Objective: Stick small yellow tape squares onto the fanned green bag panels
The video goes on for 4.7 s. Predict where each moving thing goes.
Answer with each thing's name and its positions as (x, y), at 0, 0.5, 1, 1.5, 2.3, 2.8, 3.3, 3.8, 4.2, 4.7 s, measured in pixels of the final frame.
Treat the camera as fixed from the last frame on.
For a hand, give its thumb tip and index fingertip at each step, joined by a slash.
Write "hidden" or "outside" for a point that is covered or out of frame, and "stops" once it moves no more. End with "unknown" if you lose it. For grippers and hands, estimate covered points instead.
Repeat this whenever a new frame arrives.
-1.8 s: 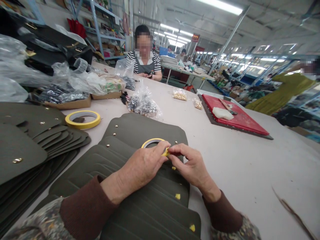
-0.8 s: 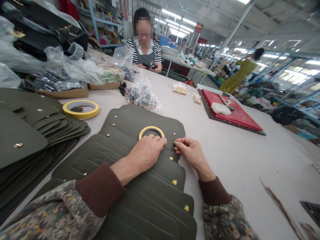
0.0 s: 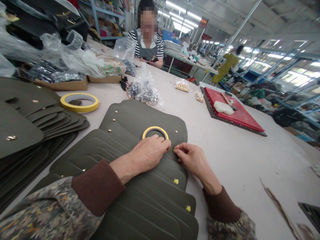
yellow tape roll: (155, 136) (156, 136) (159, 137) (156, 135) (150, 133) (149, 132) (154, 128) (157, 132) (155, 130) (151, 127)
left hand: (164, 150)/(166, 151) (165, 149)/(167, 151) (167, 148)/(174, 138) (168, 144)/(169, 147) (162, 144)/(161, 146) (161, 144)/(160, 145) (164, 137)/(168, 133) (165, 142)/(170, 133) (167, 137)/(166, 141) (161, 138)/(161, 139)
right hand: (176, 150)/(174, 151) (177, 150)/(174, 151) (177, 149)/(173, 143) (177, 147)/(172, 148) (174, 135)/(173, 138) (175, 137)/(175, 139) (175, 146)/(172, 147) (173, 142)/(169, 142) (172, 138)/(170, 140) (175, 136)/(174, 138)

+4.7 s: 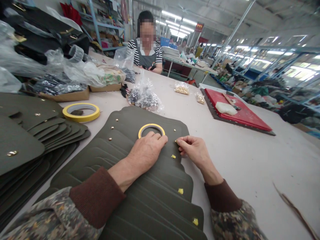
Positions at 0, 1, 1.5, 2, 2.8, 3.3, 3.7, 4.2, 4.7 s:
yellow tape roll: (151, 133) (157, 135) (157, 138) (156, 135) (156, 139) (156, 138) (154, 133) (157, 132) (159, 132)
small yellow tape square: (175, 141) (177, 134) (178, 135) (178, 135) (178, 135) (178, 135) hidden hidden hidden
left hand: (162, 144)/(163, 145) (167, 146)/(169, 146) (166, 147)/(171, 139) (168, 146)/(168, 149) (165, 152)/(166, 153) (168, 149)/(168, 152) (164, 145)/(165, 148) (165, 144)/(166, 145) (165, 145)/(169, 142)
right hand: (177, 141)/(177, 143) (180, 136)/(177, 134) (174, 146)/(169, 147) (174, 143)/(174, 146) (177, 153)/(176, 154) (177, 153)/(175, 156) (189, 142)/(182, 136) (189, 146)/(179, 134) (187, 141)/(186, 132)

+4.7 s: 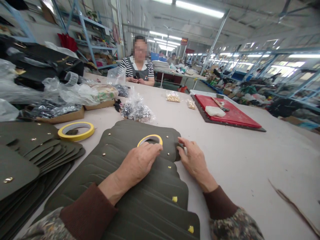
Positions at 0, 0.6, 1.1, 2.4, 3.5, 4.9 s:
yellow tape roll: (150, 143) (150, 149) (151, 150) (143, 145) (147, 147) (142, 145)
left hand: (157, 154)/(161, 151) (158, 159)/(163, 153) (160, 158)/(162, 161) (156, 154)/(157, 156) (156, 155)/(159, 160) (153, 155)/(155, 156)
right hand: (179, 148)/(177, 139) (167, 158)/(163, 159) (168, 152)/(168, 155) (168, 153)/(168, 155) (168, 156)/(163, 160) (169, 148)/(169, 150)

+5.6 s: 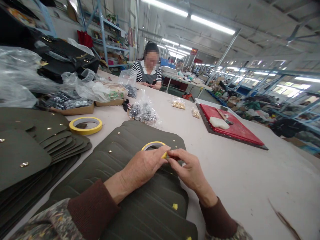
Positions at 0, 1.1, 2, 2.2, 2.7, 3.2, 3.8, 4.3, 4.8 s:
left hand: (164, 160)/(169, 151) (160, 156)/(161, 157) (161, 159)/(162, 161) (162, 158)/(162, 159) (162, 155)/(165, 157) (165, 159)/(171, 148) (166, 156)/(167, 160) (160, 158)/(161, 160) (160, 159)/(161, 160)
right hand: (171, 159)/(167, 157) (179, 154)/(179, 156) (176, 165)/(175, 169) (178, 162)/(177, 158) (175, 165)/(173, 168) (174, 160)/(170, 155) (172, 158)/(170, 160) (176, 150)/(177, 154) (177, 151)/(179, 150)

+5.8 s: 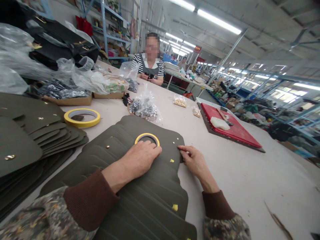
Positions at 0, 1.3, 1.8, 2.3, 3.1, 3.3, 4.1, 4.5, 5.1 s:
yellow tape roll: (147, 142) (156, 145) (154, 146) (151, 142) (151, 142) (151, 143) (158, 147) (156, 146) (152, 142)
left hand: (155, 154)/(156, 157) (163, 156)/(167, 151) (165, 154)/(165, 157) (161, 153)/(161, 154) (161, 154)/(161, 155) (163, 154)/(162, 156) (166, 157)/(170, 148) (166, 154)/(166, 157) (160, 154)/(161, 156)
right hand: (183, 151)/(178, 148) (171, 156)/(168, 157) (172, 157)/(170, 159) (177, 155)/(178, 158) (175, 158)/(175, 161) (175, 157)/(173, 158) (173, 157)/(168, 157) (174, 157)/(170, 158) (176, 150)/(176, 152)

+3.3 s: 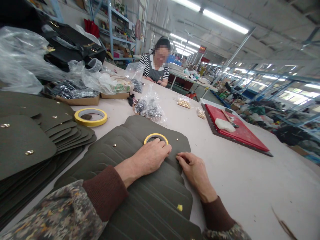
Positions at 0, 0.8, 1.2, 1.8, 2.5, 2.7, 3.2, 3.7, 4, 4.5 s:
yellow tape roll: (156, 143) (163, 147) (161, 146) (157, 142) (156, 142) (160, 141) (162, 146) (162, 142) (157, 141) (159, 141)
left hand: (168, 154)/(167, 156) (170, 157)/(175, 149) (171, 154)/(171, 157) (165, 154)/(165, 156) (167, 155)/(166, 155) (169, 153)/(169, 154) (171, 157)/(176, 146) (173, 153)/(172, 157) (166, 150)/(166, 152) (169, 150)/(169, 152)
right hand: (179, 158)/(177, 158) (178, 158)/(173, 157) (178, 158)/(175, 159) (180, 151)/(181, 153) (179, 151)/(178, 152) (177, 156)/(176, 160) (177, 156)/(173, 156) (180, 151)/(178, 153) (184, 149)/(184, 151) (186, 149)/(186, 152)

